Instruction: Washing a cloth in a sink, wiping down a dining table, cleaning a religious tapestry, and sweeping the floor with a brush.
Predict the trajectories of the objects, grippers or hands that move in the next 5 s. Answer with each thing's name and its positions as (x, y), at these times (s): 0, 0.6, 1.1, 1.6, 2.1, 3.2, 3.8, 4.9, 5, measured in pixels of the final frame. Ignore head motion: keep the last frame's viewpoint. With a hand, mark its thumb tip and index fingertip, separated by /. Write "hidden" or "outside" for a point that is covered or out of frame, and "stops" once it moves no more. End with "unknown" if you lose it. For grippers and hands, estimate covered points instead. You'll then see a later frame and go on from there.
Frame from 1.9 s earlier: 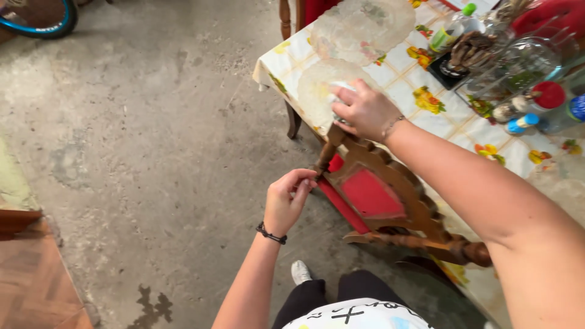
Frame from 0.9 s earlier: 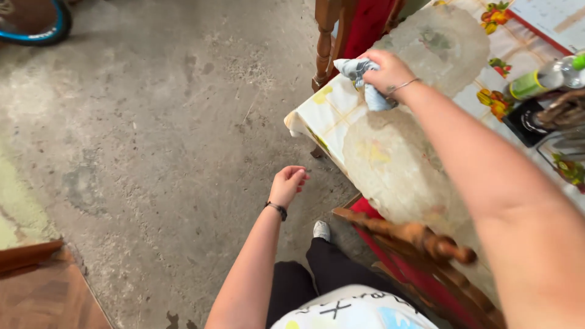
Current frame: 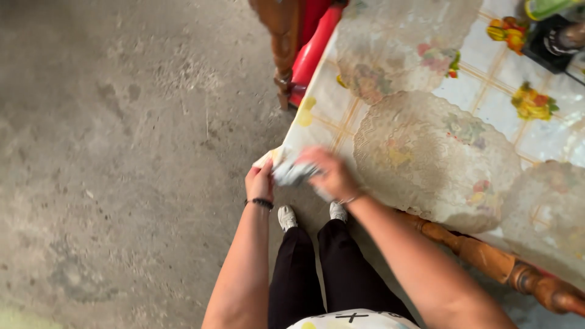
light blue-grey cloth: (296, 173) (313, 126) (496, 72) outside outside outside (356, 33) outside outside
left hand: (270, 160)/(271, 160) (249, 160)/(226, 152) (375, 95)/(379, 51) (368, 100)/(377, 62) (370, 102)/(375, 65) outside outside outside outside
right hand: (310, 174)/(299, 161) (331, 129)/(317, 113) (468, 85)/(496, 67) outside outside outside (369, 14)/(365, 1) outside outside

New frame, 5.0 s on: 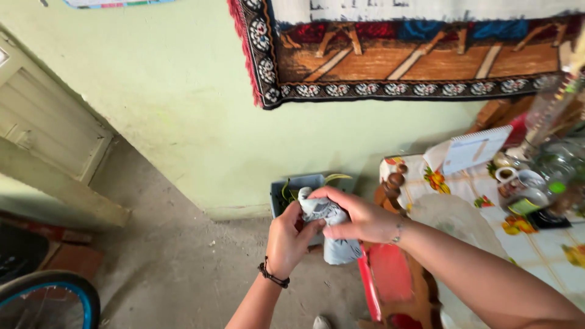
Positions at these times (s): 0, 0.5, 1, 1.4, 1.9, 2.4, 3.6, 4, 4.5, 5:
light blue-grey cloth: (329, 224) (332, 107) (306, 96) (291, 90) outside (407, 67) (445, 85) outside (501, 17) (485, 44)
left hand: (321, 222)/(307, 217) (282, 100)/(279, 87) (249, 22)/outside (250, 22)/outside outside (283, 0)/outside unknown
right hand: (328, 231)/(309, 204) (341, 106)/(332, 82) unknown

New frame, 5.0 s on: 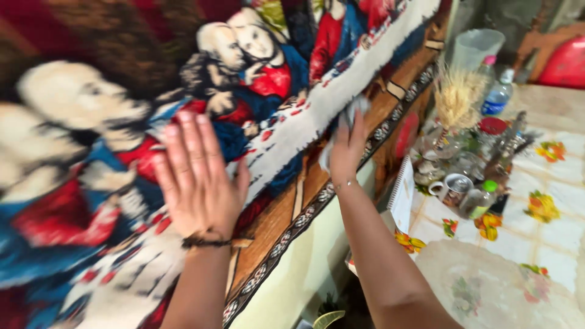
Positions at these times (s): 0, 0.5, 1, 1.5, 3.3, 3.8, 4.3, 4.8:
light blue-grey cloth: (346, 123) outside (352, 56) (353, 29) hidden (384, 106) (354, 204) (371, 111)
left hand: (241, 158)/(195, 119) (182, 98)/(113, 30) (196, 103)/(116, 35) (262, 91)/(209, 10) (310, 38)/outside (306, 43)/outside (317, 50)/outside (69, 233)/outside
right hand: (343, 129)/(356, 110) (161, 7)/outside (331, 84)/(348, 52) (345, 28)/outside unknown

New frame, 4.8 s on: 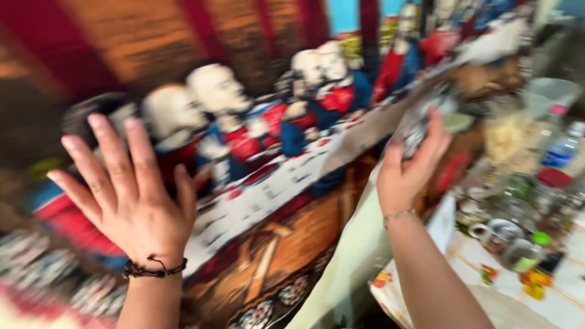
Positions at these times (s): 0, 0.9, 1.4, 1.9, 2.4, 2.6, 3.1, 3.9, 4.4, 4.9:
light blue-grey cloth: (422, 123) (159, 199) (151, 259) (35, 192) (232, 306) (265, 307) (187, 283) (225, 309) (228, 299) outside
left hand: (184, 169)/(144, 127) (74, 251)/(20, 222) (66, 259)/(13, 230) (33, 265)/outside (26, 262)/outside (31, 260)/(7, 231) (30, 258)/(8, 237) (41, 253)/(20, 238) (44, 257)/(27, 240) unknown
right hand: (397, 143)/(432, 115) (191, 201)/(160, 205) (173, 259)/(165, 262) (63, 199)/outside outside outside (182, 301)/(183, 298) (230, 303)/(235, 300) (231, 295)/(233, 287) (325, 326)/(326, 326)

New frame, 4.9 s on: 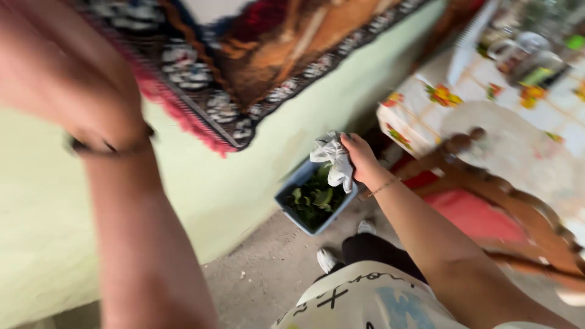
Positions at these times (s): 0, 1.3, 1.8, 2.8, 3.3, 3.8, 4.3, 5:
light blue-grey cloth: (334, 160) outside outside outside outside outside outside outside
right hand: (339, 138)/(339, 140) outside outside outside outside outside outside outside

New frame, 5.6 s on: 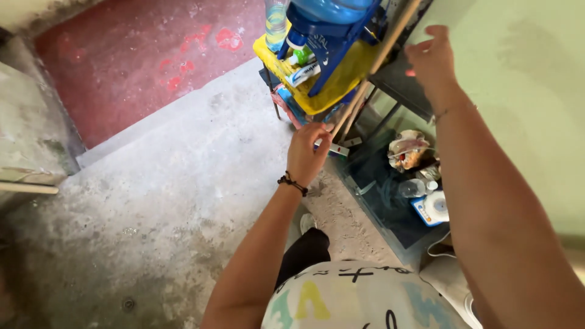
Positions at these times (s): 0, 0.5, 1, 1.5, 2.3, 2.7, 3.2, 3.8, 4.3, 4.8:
broom with wooden handle: (373, 71) (384, 66) (363, 69) (345, 109) (260, 240) outside outside outside outside outside
left hand: (329, 137)/(327, 136) (321, 115)/(322, 114) (332, 127)/(333, 124) (330, 149)/(324, 140) (261, 289)/(256, 294) outside outside outside outside outside
right hand: (407, 49)/(425, 31) (397, 27)/(412, 13) (363, 49)/(369, 40) (338, 91)/(353, 83) (237, 312)/(246, 306) outside outside unknown

